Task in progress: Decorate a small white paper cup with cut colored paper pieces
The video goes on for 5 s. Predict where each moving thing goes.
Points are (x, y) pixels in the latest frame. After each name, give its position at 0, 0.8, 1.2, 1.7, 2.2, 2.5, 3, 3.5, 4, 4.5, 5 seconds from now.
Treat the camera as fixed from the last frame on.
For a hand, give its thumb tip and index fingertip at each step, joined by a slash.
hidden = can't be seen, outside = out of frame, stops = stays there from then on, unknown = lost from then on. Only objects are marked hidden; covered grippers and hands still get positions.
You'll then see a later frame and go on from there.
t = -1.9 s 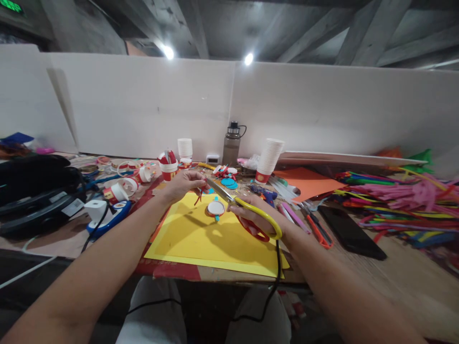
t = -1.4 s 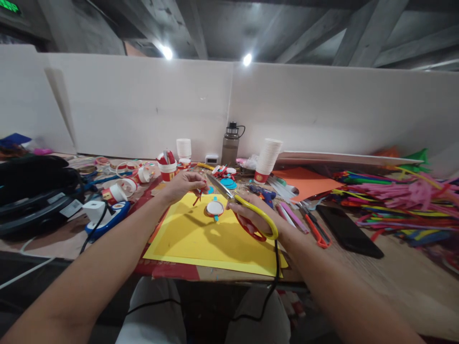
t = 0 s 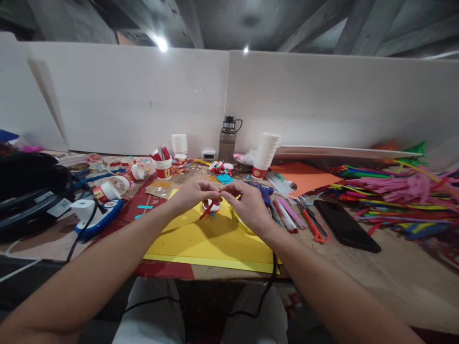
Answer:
red paper strip: (212, 204) (226, 189) (225, 192) (226, 191) (226, 192) (218, 192) (216, 219) (214, 228) (215, 230) (238, 185) (228, 193)
left hand: (223, 195)/(219, 199) (220, 196)/(218, 202) (221, 191)/(220, 202) (225, 196)/(226, 193) (229, 199)/(226, 204) (217, 201)/(217, 207) (212, 226)/(212, 231) (209, 235)/(206, 243) (210, 235)/(210, 240) (211, 174)/(207, 185) (223, 185)/(227, 198)
right hand: (222, 192)/(220, 193) (241, 178)/(242, 182) (243, 177)/(244, 181) (241, 179)/(241, 184) (231, 187)/(232, 192) (230, 189)/(226, 185) (217, 217)/(210, 217) (216, 229)/(209, 226) (215, 229)/(213, 232) (245, 181)/(244, 182) (233, 195)/(228, 195)

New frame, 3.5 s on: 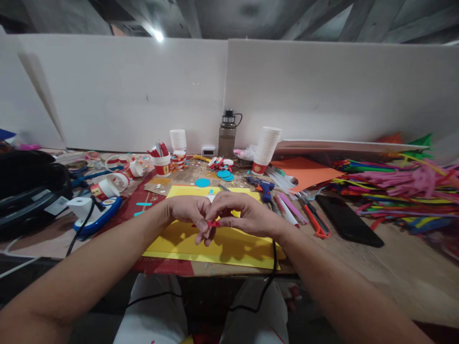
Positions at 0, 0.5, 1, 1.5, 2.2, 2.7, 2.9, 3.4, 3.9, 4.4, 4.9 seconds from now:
red paper strip: (214, 225) (215, 227) (237, 180) (228, 188) (220, 183) (217, 184) (218, 184) (216, 185) (215, 185) (222, 192) (222, 193)
left hand: (208, 231)/(206, 239) (209, 232)/(210, 236) (209, 169)/(206, 181) (222, 181)/(226, 194) (221, 183)/(218, 192) (221, 182)/(217, 188) (221, 181)/(219, 188) (220, 180)/(215, 185) (219, 178)/(215, 184) (227, 189)/(223, 194) (223, 191)/(225, 193)
right hand: (216, 225)/(208, 223) (214, 225)/(213, 228) (245, 176)/(244, 177) (233, 190)/(228, 191) (224, 198)/(220, 200) (221, 199)/(218, 203) (221, 200)/(217, 204) (221, 201)/(217, 205) (220, 199)/(217, 202) (223, 188)/(225, 191) (224, 190)/(227, 191)

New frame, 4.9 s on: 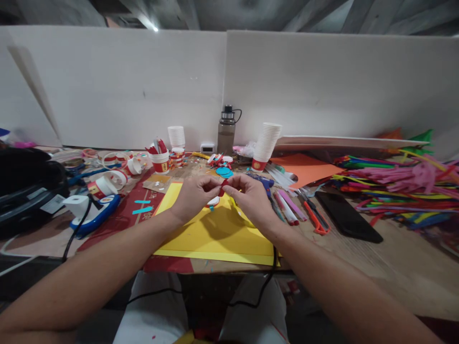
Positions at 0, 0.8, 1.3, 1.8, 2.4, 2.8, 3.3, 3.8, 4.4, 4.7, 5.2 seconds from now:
yellow and red handled scissors: (237, 205) (237, 205) (237, 205) (237, 205) (237, 205) (237, 205) (237, 205) (239, 201) (240, 177) (232, 176) (234, 194)
red paper strip: (221, 190) (222, 191) (222, 191) (224, 192) (226, 188) (223, 182) (223, 183) (206, 175) (201, 172) (198, 167) (197, 167)
left hand: (223, 189)/(225, 190) (221, 189)/(227, 187) (221, 190)/(229, 189) (226, 193)/(228, 195) (229, 188)/(228, 187) (224, 183)/(221, 182) (222, 180)/(218, 182) (208, 173)/(201, 175) (205, 175)/(198, 173) (201, 170)/(198, 169) (199, 169)/(198, 169)
right hand: (224, 187)/(227, 188) (224, 188)/(227, 187) (225, 187)/(230, 181) (227, 187)/(229, 189) (227, 183)/(232, 184) (226, 185)/(231, 187) (221, 188)/(227, 189) (241, 207)/(247, 201) (239, 191)/(238, 177) (233, 193)/(229, 178) (228, 197)/(227, 198)

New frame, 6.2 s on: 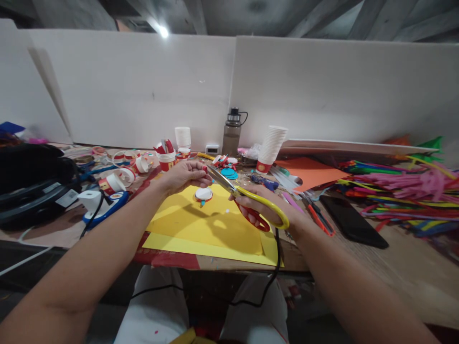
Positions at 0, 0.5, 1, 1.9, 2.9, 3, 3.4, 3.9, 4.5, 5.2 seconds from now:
yellow and red handled scissors: (244, 194) (244, 195) (243, 193) (246, 183) (240, 193) (239, 193) (239, 194) (239, 195) (245, 191) (244, 185)
red paper strip: (205, 170) (207, 174) (208, 176) (231, 191) (213, 167) (212, 168) (212, 169) (211, 172) (215, 176) (228, 195)
left hand: (207, 173)/(206, 172) (210, 178)/(207, 176) (210, 179)/(206, 178) (237, 196)/(232, 187) (215, 170)/(213, 168) (214, 169)/(212, 168) (213, 172)/(212, 171) (213, 174)/(213, 174) (216, 173)/(213, 175) (233, 197)/(229, 181)
right hand: (234, 199)/(235, 204) (233, 200)/(233, 205) (235, 199)/(233, 204) (231, 191)/(237, 173) (234, 196)/(232, 181) (233, 195)/(231, 181) (238, 196)/(233, 181) (237, 196)/(233, 185) (236, 192)/(233, 187) (231, 194)/(231, 174)

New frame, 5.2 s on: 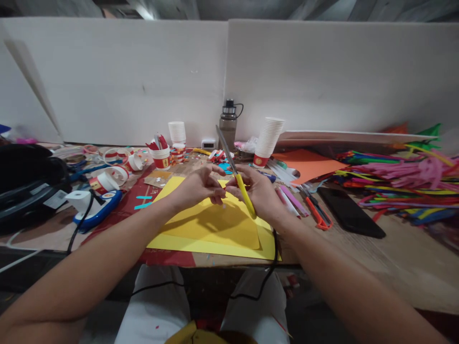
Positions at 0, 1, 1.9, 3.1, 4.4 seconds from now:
yellow and red handled scissors: (239, 179) (263, 165) (273, 162) (238, 189) (237, 190)
red paper strip: (223, 190) (234, 172) (242, 167) (202, 160) (202, 159)
left hand: (229, 192)/(224, 176) (240, 175)/(239, 176) (244, 169)/(242, 170) (199, 157)/(197, 157) (199, 160)/(198, 158)
right hand: (226, 189)/(226, 168) (247, 167)/(253, 156) (251, 167)/(261, 154) (228, 191)/(226, 188) (226, 192)/(229, 197)

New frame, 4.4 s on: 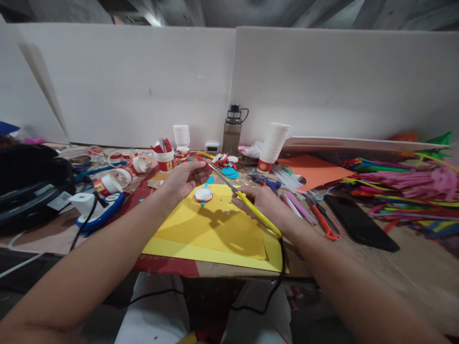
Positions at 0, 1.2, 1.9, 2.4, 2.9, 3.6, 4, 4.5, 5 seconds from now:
yellow and red handled scissors: (242, 197) (242, 196) (242, 197) (242, 197) (242, 197) (246, 195) (259, 178) (248, 187) (258, 181)
red paper strip: (207, 163) (207, 163) (206, 163) (206, 164) (206, 165) (202, 163) (227, 191) (234, 206) (239, 202)
left hand: (204, 164)/(203, 163) (203, 163)/(202, 161) (205, 163)/(203, 163) (205, 163)/(203, 163) (205, 163)/(203, 162) (200, 160)/(198, 160) (228, 195)/(227, 196) (237, 207)/(238, 207) (242, 195)/(240, 202)
right hand: (232, 199)/(234, 204) (234, 199)/(234, 205) (232, 201)/(238, 208) (233, 201)/(237, 209) (234, 200)/(241, 210) (236, 197)/(236, 198) (238, 189)/(243, 174) (232, 198)/(235, 183) (235, 191)/(243, 177)

